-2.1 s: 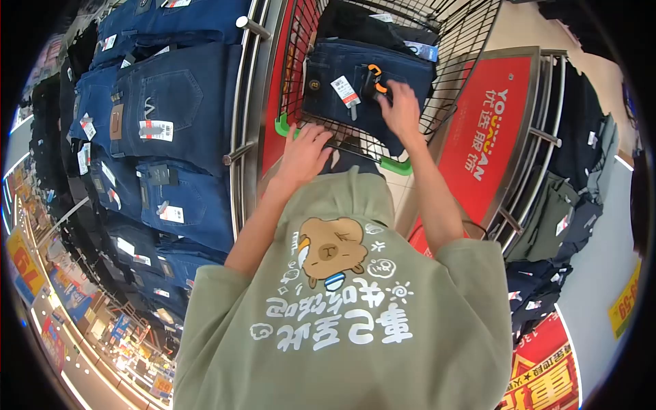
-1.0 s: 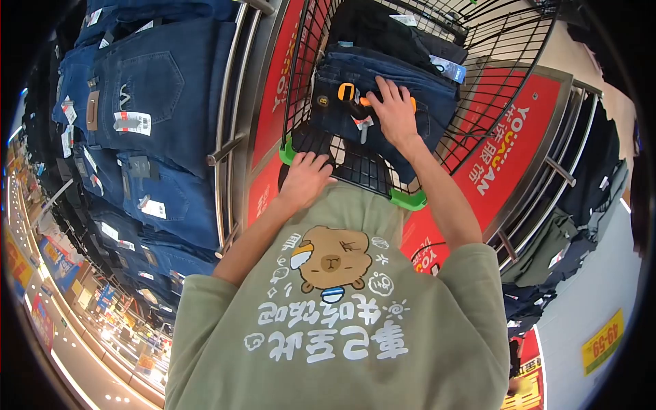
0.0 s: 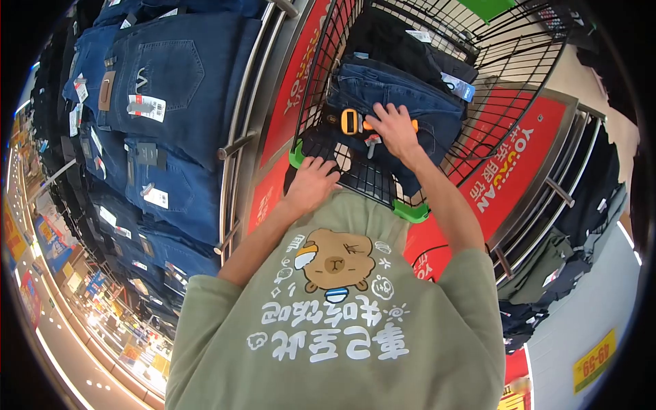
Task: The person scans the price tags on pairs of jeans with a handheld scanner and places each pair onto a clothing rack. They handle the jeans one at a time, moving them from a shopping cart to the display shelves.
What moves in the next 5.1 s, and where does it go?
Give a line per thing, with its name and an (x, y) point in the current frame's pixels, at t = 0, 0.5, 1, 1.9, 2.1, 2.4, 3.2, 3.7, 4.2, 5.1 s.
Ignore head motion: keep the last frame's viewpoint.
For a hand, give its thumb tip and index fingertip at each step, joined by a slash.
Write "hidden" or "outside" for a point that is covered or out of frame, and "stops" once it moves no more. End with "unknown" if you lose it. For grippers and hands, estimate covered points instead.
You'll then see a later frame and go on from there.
black and orange handheld barcode scanner: (365, 123) (361, 134) (359, 127) (362, 105) (417, 116) (528, 224) (431, 214) (437, 220) (397, 215) hidden
dark blue jeans with black B patch: (387, 131) (400, 133) (398, 140) (388, 147) (369, 140) (445, 185) (449, 152) (452, 143) (435, 128) (241, 182)
wire shopping cart with green trim: (420, 92) (422, 96) (422, 98) (443, 50) stops
left hand: (338, 187)/(334, 179) (334, 186)/(335, 178) (342, 189)/(337, 177) (367, 152)/(371, 143) (302, 121)/(313, 116) (360, 105)/(385, 116) (347, 85)/(382, 92) (360, 109)/(378, 114) (357, 115)/(389, 122) (236, 177)/(244, 165)
right hand: (384, 129)/(371, 119) (397, 141)/(389, 126) (391, 126)/(392, 100) (377, 136)/(381, 121) (409, 163)/(413, 152) (447, 244)/(455, 204) (407, 235)/(413, 213) (406, 249)/(412, 224) (375, 254)/(383, 225) (390, 110)/(396, 96)

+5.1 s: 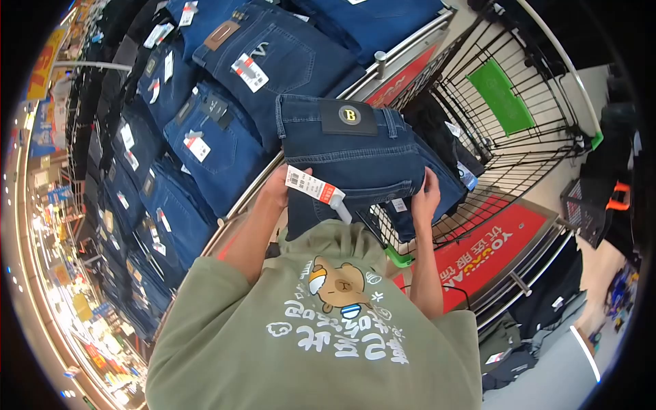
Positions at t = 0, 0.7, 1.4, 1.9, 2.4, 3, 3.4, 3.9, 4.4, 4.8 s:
dark blue jeans with black B patch: (348, 159) (233, 221) (192, 264) (191, 251) (199, 211) (182, 215) (167, 239) (169, 278) (151, 256) (163, 246)
left hand: (299, 165)/(307, 160) (202, 243)/(212, 214) (179, 277)/(185, 262) (164, 256)/(170, 245) (172, 213)/(182, 202) (176, 239)/(183, 234) (159, 256)/(169, 252) (172, 303)/(176, 284) (146, 267)/(147, 259) (158, 253)/(158, 248)
right hand: (417, 174)/(423, 167) (258, 236)/(261, 209) (170, 248)/(179, 231) (210, 271)/(221, 240) (214, 189)/(218, 191) (174, 199)/(177, 183) (158, 223)/(162, 218) (155, 264)/(161, 258) (140, 240)/(143, 230) (152, 235)/(153, 220)

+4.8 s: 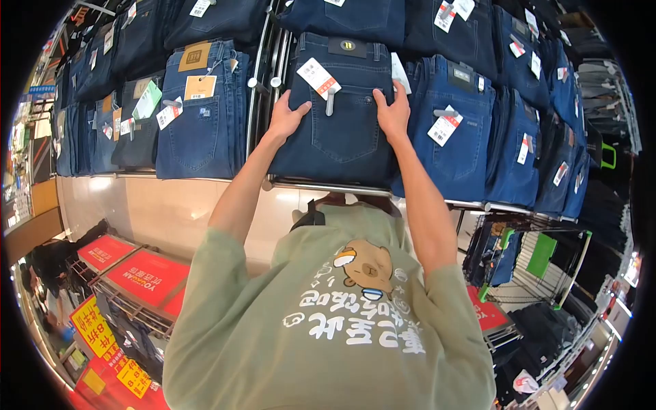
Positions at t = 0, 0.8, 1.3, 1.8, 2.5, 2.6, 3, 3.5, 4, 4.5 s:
wire shopping cart with green trim: (528, 261) (528, 261) (528, 261) (528, 261) (533, 281) (530, 279) (511, 294) (461, 305) (398, 290) (316, 300)
left hand: (309, 105)/(294, 92) (337, 140)/(344, 116) (354, 158)/(360, 141) (466, 278)/(469, 274) (484, 250)/(488, 249) (479, 249)/(483, 248) (452, 251)/(458, 249) (386, 259)/(402, 257) (313, 251)/(331, 255) (249, 241)/(265, 247)
right hand: (375, 92)/(392, 82) (379, 159)/(387, 135) (475, 263)/(476, 260) (490, 294)/(499, 291) (465, 294)/(477, 290) (459, 294)/(472, 289) (436, 299)/(449, 294) (384, 303)/(391, 299) (322, 297)/(330, 293) (264, 286)/(270, 282)

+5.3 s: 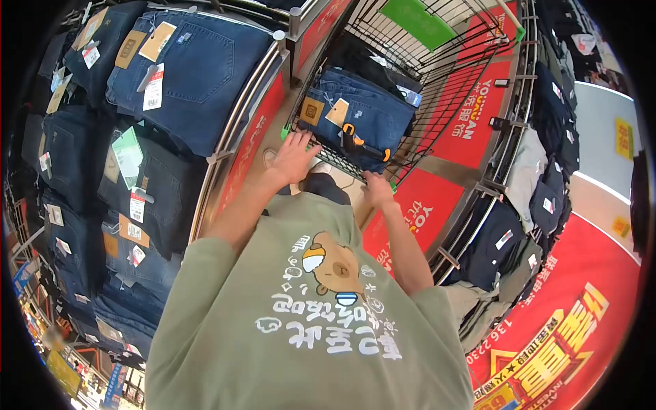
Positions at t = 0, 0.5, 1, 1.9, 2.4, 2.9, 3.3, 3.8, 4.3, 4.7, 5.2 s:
black and orange handheld barcode scanner: (363, 146) (363, 146) (363, 146) (363, 146) (363, 146) (348, 121) (376, 100) (414, 109) (379, 77) (365, 83) (335, 98)
blue jeans with tan 1878 patch: (359, 113) (361, 113) (359, 108) (416, 54) (337, 48) (309, 35) (347, 33) (380, 20) (276, 54) (225, 103) (148, 127)
wire shopping cart with green trim: (390, 82) (385, 86) (384, 88) (409, 35) stops
left hand: (306, 165)/(318, 146) (300, 164)/(310, 158) (306, 158)/(313, 153) (348, 52)/(357, 69) (310, 42)/(318, 51) (263, 33)/(292, 34) (318, 24)/(336, 30) (365, 12)/(367, 19) (237, 80)/(257, 69) (212, 165)/(211, 132) (150, 159)/(154, 141)
right hand: (365, 188)/(363, 175) (366, 108)/(366, 89) (363, 116)/(352, 101) (447, 87)/(443, 79) (364, 108)/(370, 93) (348, 133)/(340, 106) (365, 116)/(373, 106) (394, 125)/(395, 120) (372, 91)/(383, 71) (298, 29)/(277, 61) (214, 108)/(216, 55)

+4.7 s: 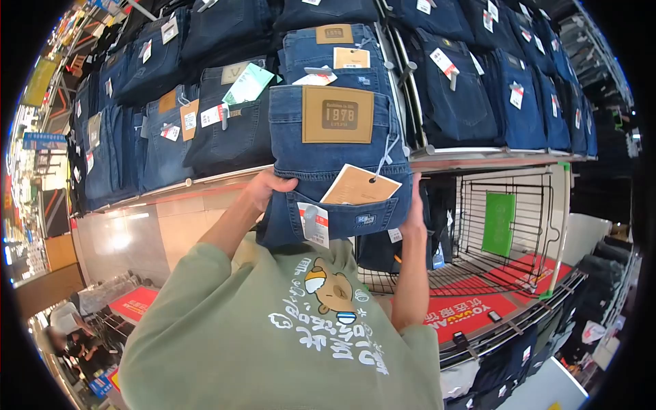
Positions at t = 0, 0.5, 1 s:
black and orange handheld barcode scanner: (411, 234) (385, 227) (385, 227)
blue jeans with tan 1878 patch: (336, 164) (305, 130) (310, 63)
left hand: (290, 184)/(309, 163) (269, 134)/(280, 120) (282, 47)/(282, 33)
right hand: (417, 172)/(386, 170) (332, 169)/(366, 132) (360, 46)/(393, 19)

